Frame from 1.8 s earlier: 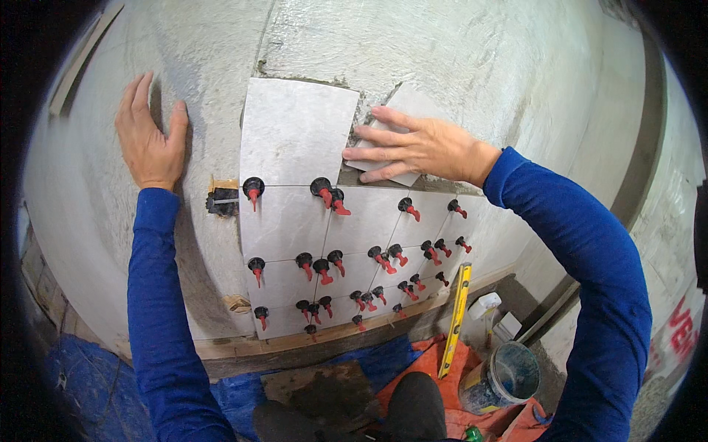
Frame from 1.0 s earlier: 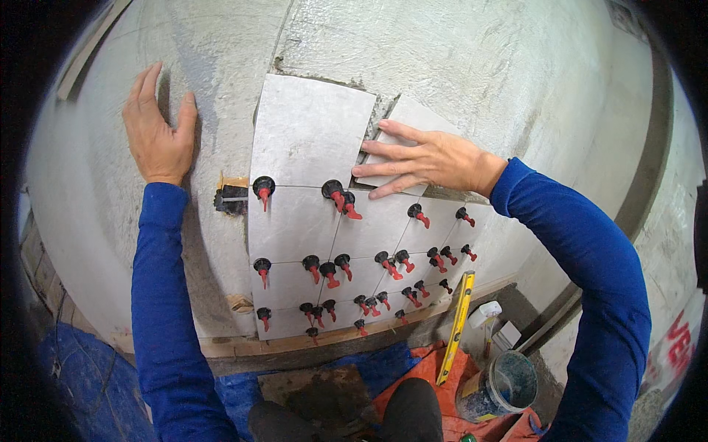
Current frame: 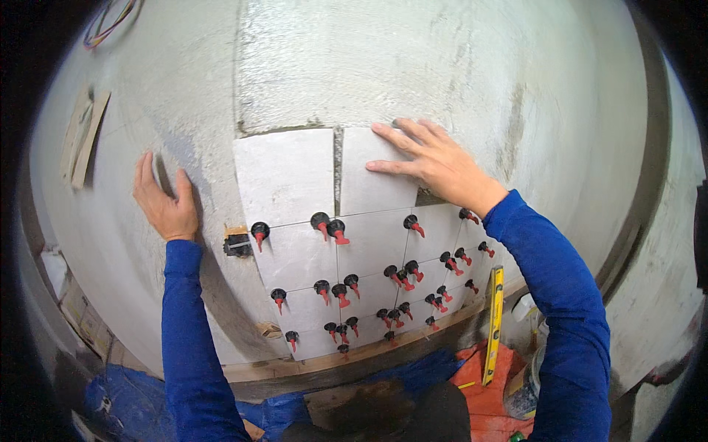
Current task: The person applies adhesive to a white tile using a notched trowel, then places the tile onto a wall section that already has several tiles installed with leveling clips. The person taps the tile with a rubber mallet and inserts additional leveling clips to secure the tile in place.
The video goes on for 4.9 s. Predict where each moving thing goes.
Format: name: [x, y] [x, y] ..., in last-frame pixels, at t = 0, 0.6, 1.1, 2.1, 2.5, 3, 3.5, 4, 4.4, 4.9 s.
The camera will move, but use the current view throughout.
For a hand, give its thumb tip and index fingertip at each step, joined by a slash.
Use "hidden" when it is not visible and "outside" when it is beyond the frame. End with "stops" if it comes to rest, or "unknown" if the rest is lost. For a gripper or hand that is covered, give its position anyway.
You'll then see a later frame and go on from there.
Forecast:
left hand: [179, 170]/[148, 153] [174, 169]/[145, 153] [181, 170]/[151, 153] [251, 137]/[195, 101] [335, 145]/[287, 69] [324, 143]/[287, 67] [327, 145]/[288, 67] [329, 149]/[291, 67] [331, 147]/[293, 62] [330, 144]/[310, 64]
right hand: [414, 166]/[368, 162] [392, 180]/[398, 131] [364, 190]/[409, 128] [356, 193]/[400, 130] [368, 194]/[397, 132] [390, 193]/[410, 140] [392, 192]/[410, 140] [383, 198]/[395, 135] stops

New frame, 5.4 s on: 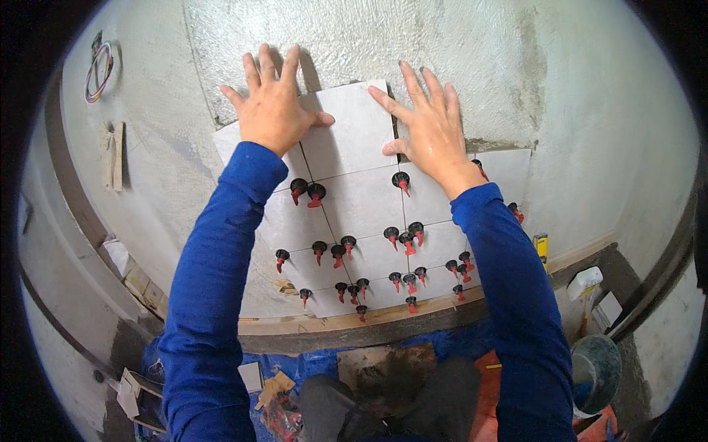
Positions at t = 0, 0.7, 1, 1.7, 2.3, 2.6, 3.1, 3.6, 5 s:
green rubber mallet: hidden hidden hidden outside outside outside outside hidden [383, 199]
left hand: [322, 115]/[298, 45] [308, 113]/[252, 56] [252, 338]/[246, 332] [244, 415]/[239, 417] [229, 410]/[229, 413] [234, 437]/[232, 438] [232, 423]/[233, 427] [238, 369]/[234, 368] [323, 124]/[279, 66]
right hand: [389, 145]/[368, 91] [431, 159]/[444, 101] [529, 293]/[511, 268] [590, 369]/[597, 371] [560, 398]/[562, 397] [575, 387]/[577, 385] [590, 395]/[596, 385] [503, 394]/[511, 382] [392, 257]/[403, 226]

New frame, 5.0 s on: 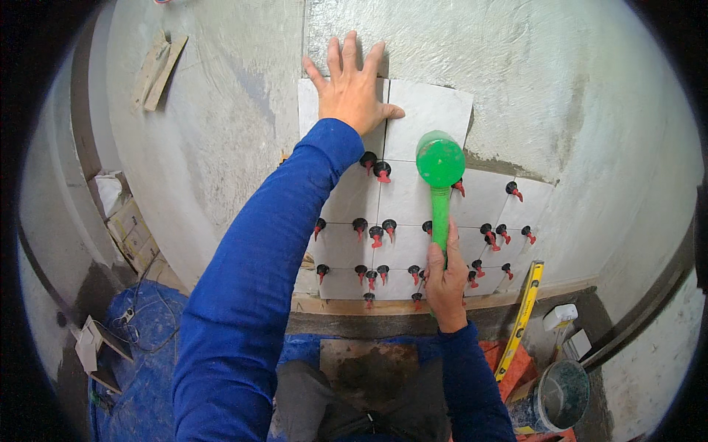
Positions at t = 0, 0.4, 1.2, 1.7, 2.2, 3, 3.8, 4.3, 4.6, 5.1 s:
green rubber mallet: [440, 193] [426, 187] [468, 174] [463, 169] [458, 182] [470, 150] [464, 143] [476, 176] [466, 178] [475, 200]
left hand: [397, 111]/[383, 45] [400, 109]/[380, 45] [398, 111]/[375, 47] [401, 141]/[422, 80] [387, 135]/[411, 79] [422, 176]/[421, 137] [423, 179]/[421, 137] [413, 150]/[429, 105] [413, 148]/[429, 106] [412, 131]/[430, 79]
right hand: [433, 247]/[446, 222] [426, 234]/[440, 208] [447, 227]/[464, 205] [443, 224]/[463, 198] [429, 231]/[452, 206] [464, 214]/[473, 187] [459, 203]/[467, 180] [458, 230]/[473, 206] [454, 229]/[470, 205] [459, 256]/[471, 230]

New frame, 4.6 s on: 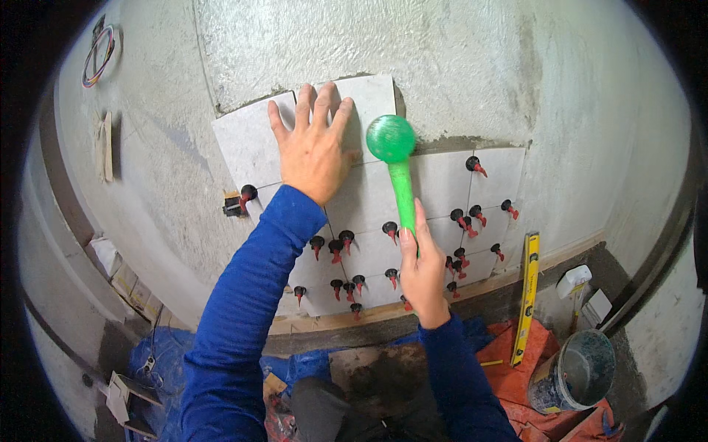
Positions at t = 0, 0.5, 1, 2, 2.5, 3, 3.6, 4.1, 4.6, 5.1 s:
green rubber mallet: [398, 172] [418, 193] [404, 184] [565, 410] outside outside outside hidden hidden hidden
clear plastic bag full of leveling clips: [279, 418] [279, 418] [279, 418] [279, 418] [279, 418] [279, 418] [279, 418] [279, 418] [277, 410] [243, 407]
left hand: [349, 150]/[349, 103] [344, 133]/[344, 73] [343, 134]/[343, 74] [293, 404]/[285, 396] [282, 416]/[278, 410] outside [291, 441]/[297, 438] outside [261, 418]/[264, 415] [274, 427]/[275, 430]
right hand: [409, 228]/[423, 197] [421, 256]/[431, 223] [404, 241]/[416, 212] [536, 428]/[545, 429] outside [513, 429]/[514, 427] [524, 407]/[522, 401] [523, 422]/[522, 418] [520, 402]/[520, 398] [535, 414]/[531, 411]

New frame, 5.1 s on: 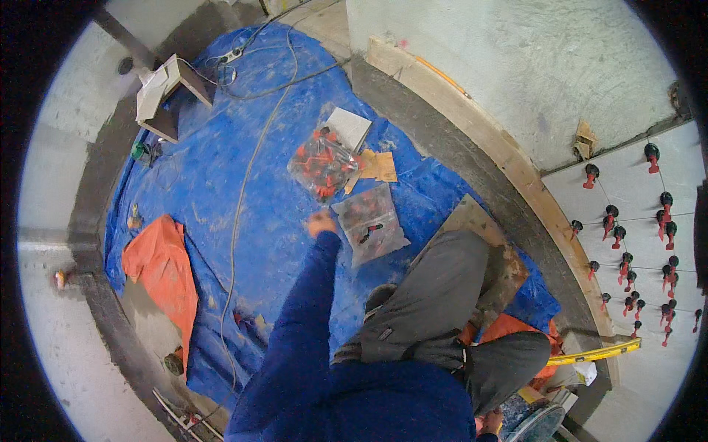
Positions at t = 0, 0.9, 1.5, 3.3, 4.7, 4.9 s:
red and black leveling clip: hidden hidden [353, 228] [419, 221] [349, 206] [347, 206]
left hand: [332, 206]/[328, 208] [369, 236]/[369, 232] [362, 225]/[359, 221] [428, 186]/[424, 205] [360, 195]/[360, 202] [358, 194]/[357, 206]
right hand: [488, 408]/[488, 402] [477, 421]/[483, 415] [487, 412]/[491, 407] unknown

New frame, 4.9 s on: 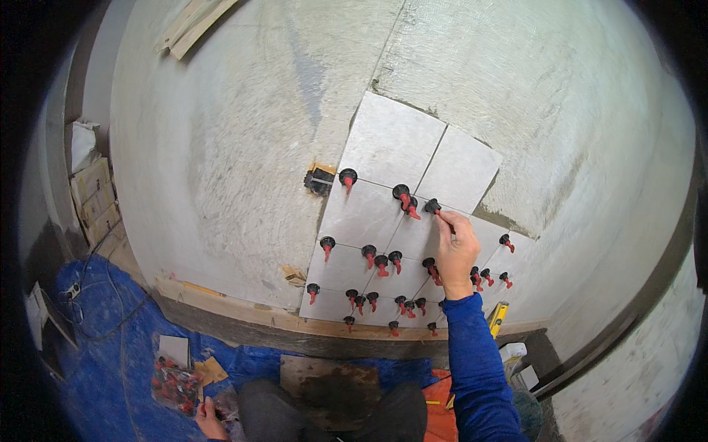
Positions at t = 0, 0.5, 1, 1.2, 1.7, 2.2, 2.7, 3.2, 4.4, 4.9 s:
red and black leveling clip: [202, 409] [204, 411] [205, 398] [209, 306] [273, 250] [357, 187] [430, 139] [428, 140] hidden hidden
left hand: [203, 397]/[209, 406] [205, 397]/[210, 410] [205, 383]/[211, 391] [229, 297]/[225, 303] [434, 164]/[462, 126] [431, 164]/[457, 123] [429, 163]/[447, 122] stops
right hand: [441, 219]/[443, 214] [440, 221]/[440, 214] [437, 219]/[437, 214] [433, 220]/[434, 212] [428, 215]/[430, 211] [431, 220]/[432, 212] [444, 203]/[448, 196] [428, 218]/[433, 209] [427, 216]/[427, 207] [428, 215]/[426, 207]

